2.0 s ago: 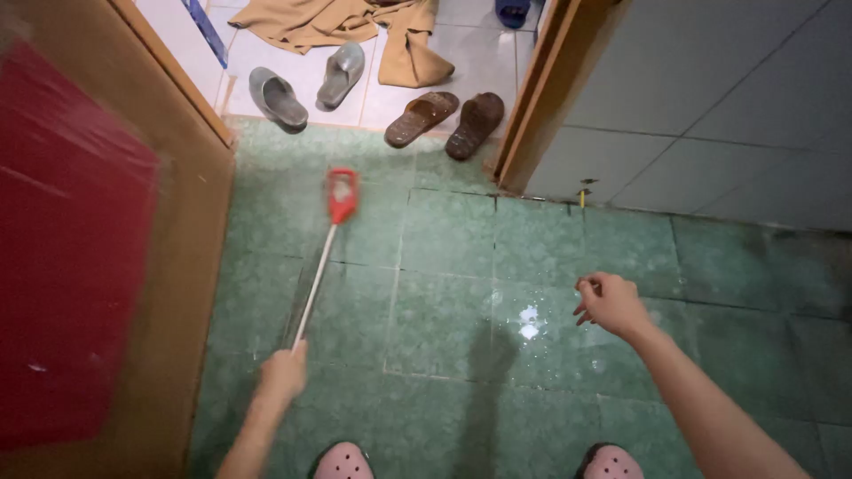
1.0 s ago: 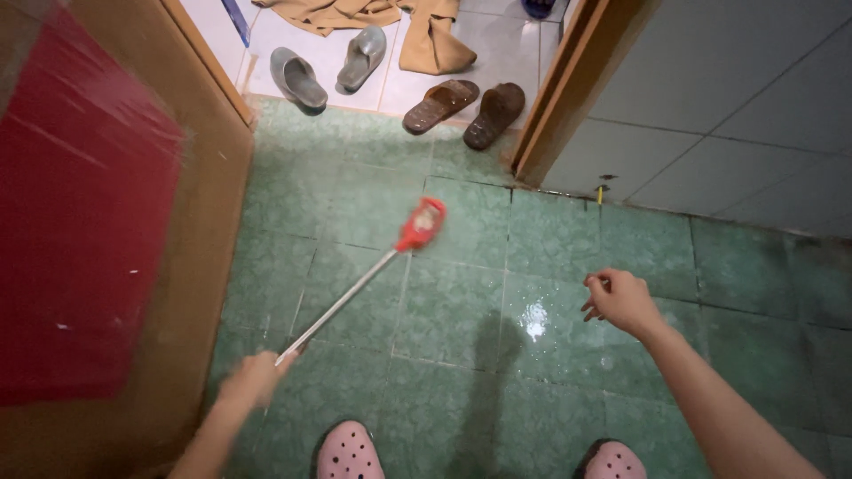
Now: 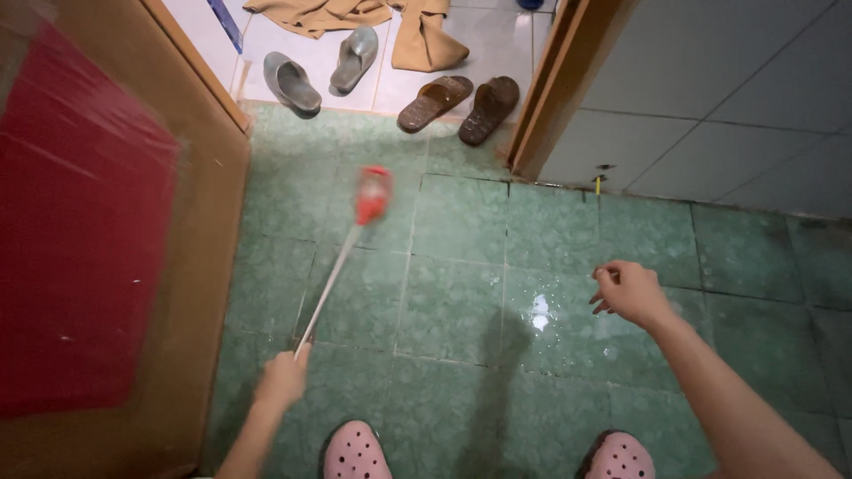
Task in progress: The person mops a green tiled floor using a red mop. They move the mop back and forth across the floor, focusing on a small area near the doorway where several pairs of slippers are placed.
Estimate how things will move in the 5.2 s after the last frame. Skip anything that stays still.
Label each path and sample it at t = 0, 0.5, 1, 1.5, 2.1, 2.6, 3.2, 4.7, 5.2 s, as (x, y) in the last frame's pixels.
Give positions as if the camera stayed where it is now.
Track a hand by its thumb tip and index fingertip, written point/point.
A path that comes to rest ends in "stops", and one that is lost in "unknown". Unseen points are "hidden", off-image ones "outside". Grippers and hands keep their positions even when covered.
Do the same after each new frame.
red-headed mop with metal handle: (341, 261) (329, 275) (348, 318) (277, 278) (320, 295) (308, 283) (307, 267) (259, 290) (282, 285)
left hand: (306, 345)/(300, 369) (265, 360)/(253, 384) (255, 393)/(232, 418) (223, 369)/(215, 403) (248, 386)/(234, 414) (246, 370)/(236, 407) (274, 356)/(269, 386) (233, 390)/(234, 424) (246, 374)/(237, 410)

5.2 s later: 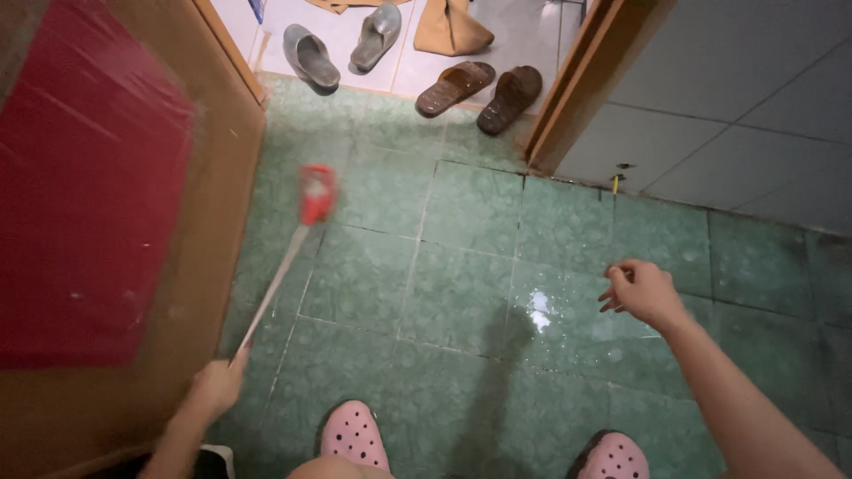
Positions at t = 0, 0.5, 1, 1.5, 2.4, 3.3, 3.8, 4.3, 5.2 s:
red-headed mop with metal handle: (286, 262) (307, 270) (259, 252) (308, 257) (352, 253) (328, 230) (350, 219) (320, 210) (370, 220)
left hand: (246, 348)/(235, 383) (242, 357)/(228, 397) (243, 331)/(231, 360) (278, 340)/(279, 373) (287, 339)/(276, 369) (288, 308)/(280, 335) (314, 299)/(307, 330) (316, 280)/(322, 306) (314, 292)/(305, 321)
right hand: (613, 269)/(606, 276) (609, 271)/(600, 277) (604, 267)/(595, 275) (605, 271)/(600, 277) (613, 273)/(605, 281) (616, 279)/(611, 285) (610, 279)/(603, 285) (616, 285)/(607, 292) (611, 284)/(606, 293)

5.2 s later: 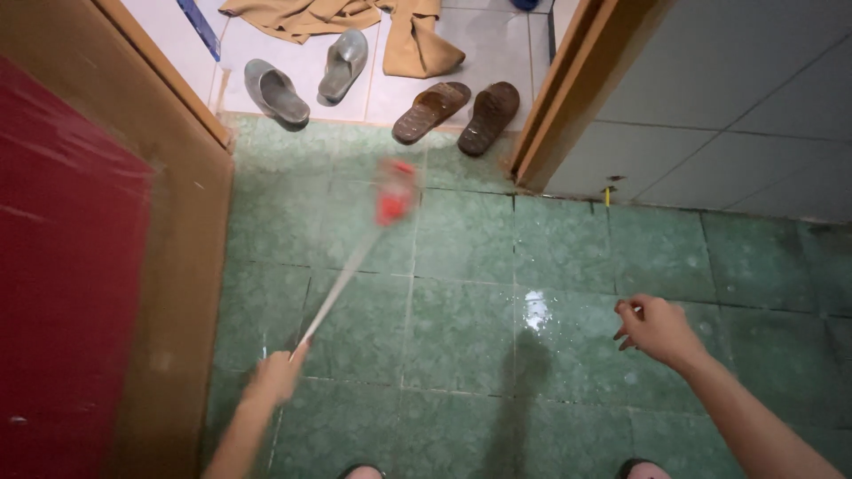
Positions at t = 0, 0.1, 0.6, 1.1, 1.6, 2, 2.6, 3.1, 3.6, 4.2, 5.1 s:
red-headed mop with metal handle: (358, 257) (380, 273) (393, 269) (391, 237) (404, 239) (399, 238) (435, 265) (384, 245) (393, 254) (436, 287) (426, 281)
left hand: (305, 343)/(298, 375) (307, 342)/(283, 383) (314, 345)/(298, 366) (346, 319)/(341, 348) (373, 323)/(364, 348) (373, 323)/(364, 342) (357, 329)/(334, 348) (358, 328)/(353, 360) (372, 345)/(370, 375) (354, 359)/(330, 377) (357, 356)/(336, 381)
right hand: (620, 306)/(615, 314) (618, 305)/(613, 311) (616, 306)/(610, 312) (621, 309)/(613, 321) (619, 313)/(610, 324) (608, 307)/(602, 308) (606, 300)/(594, 307) (613, 303)/(602, 312) stops

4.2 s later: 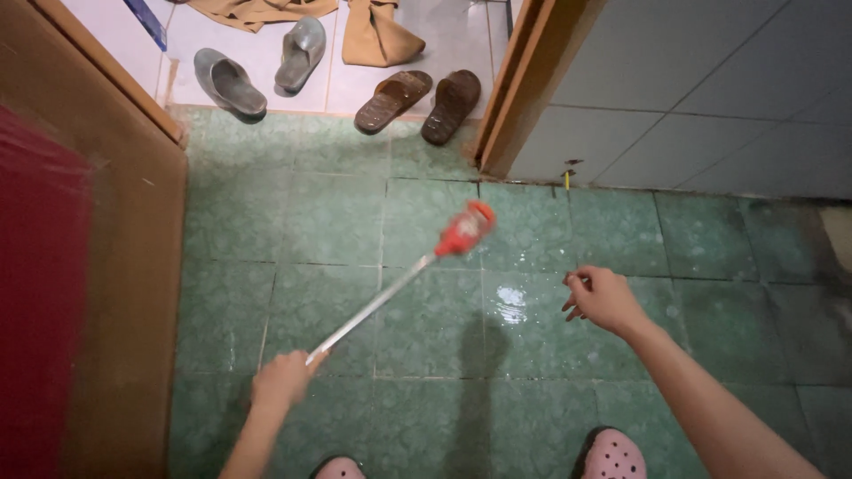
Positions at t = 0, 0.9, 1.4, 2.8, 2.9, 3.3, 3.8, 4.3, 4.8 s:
red-headed mop with metal handle: (406, 277) (396, 271) (360, 245) (359, 312) (361, 317) (317, 312) (275, 299) (234, 307) (279, 311)
left hand: (326, 353)/(302, 374) (329, 350)/(309, 377) (327, 341)/(318, 366) (275, 400)/(258, 428) (271, 413)/(252, 444) (237, 420)/(223, 447) (234, 410)/(235, 455) (224, 412)/(224, 449) (222, 417)/(212, 469)
right hand: (571, 278)/(563, 288) (573, 280)/(565, 287) (577, 278)/(566, 286) (570, 271)/(564, 278) (571, 270)/(563, 281) (578, 271)/(572, 279) (577, 269)/(569, 274) (580, 269)/(572, 275) (590, 271)/(580, 278)

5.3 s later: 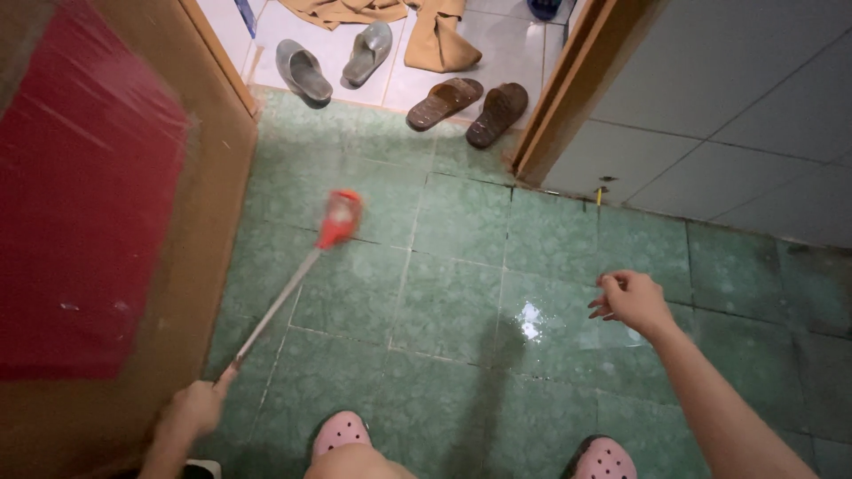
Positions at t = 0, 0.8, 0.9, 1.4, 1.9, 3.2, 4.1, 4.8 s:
red-headed mop with metal handle: (296, 281) (295, 276) (264, 262) (261, 254) (324, 251) (328, 262) (323, 295) (301, 259)
left hand: (234, 367)/(221, 403) (229, 363)/(213, 395) (232, 347)/(230, 386) (253, 323)/(249, 354) (305, 332)/(297, 362) (281, 345)/(276, 383) (238, 371)/(213, 398) (272, 344)/(267, 379)

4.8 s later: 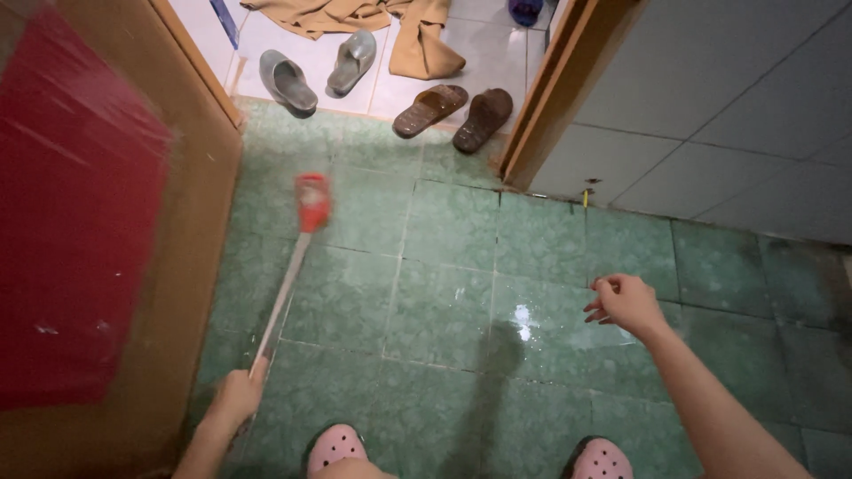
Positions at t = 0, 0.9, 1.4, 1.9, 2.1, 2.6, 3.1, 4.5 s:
red-headed mop with metal handle: (292, 271) (330, 271) (370, 277) (374, 282) (297, 259) (289, 271) (286, 288) (335, 277)
left hand: (265, 359)/(261, 395) (281, 353)/(272, 383) (312, 350)/(298, 377) (297, 346)/(274, 373) (278, 332)/(271, 362) (259, 355)/(253, 393) (249, 373)/(250, 413) (272, 348)/(248, 369)

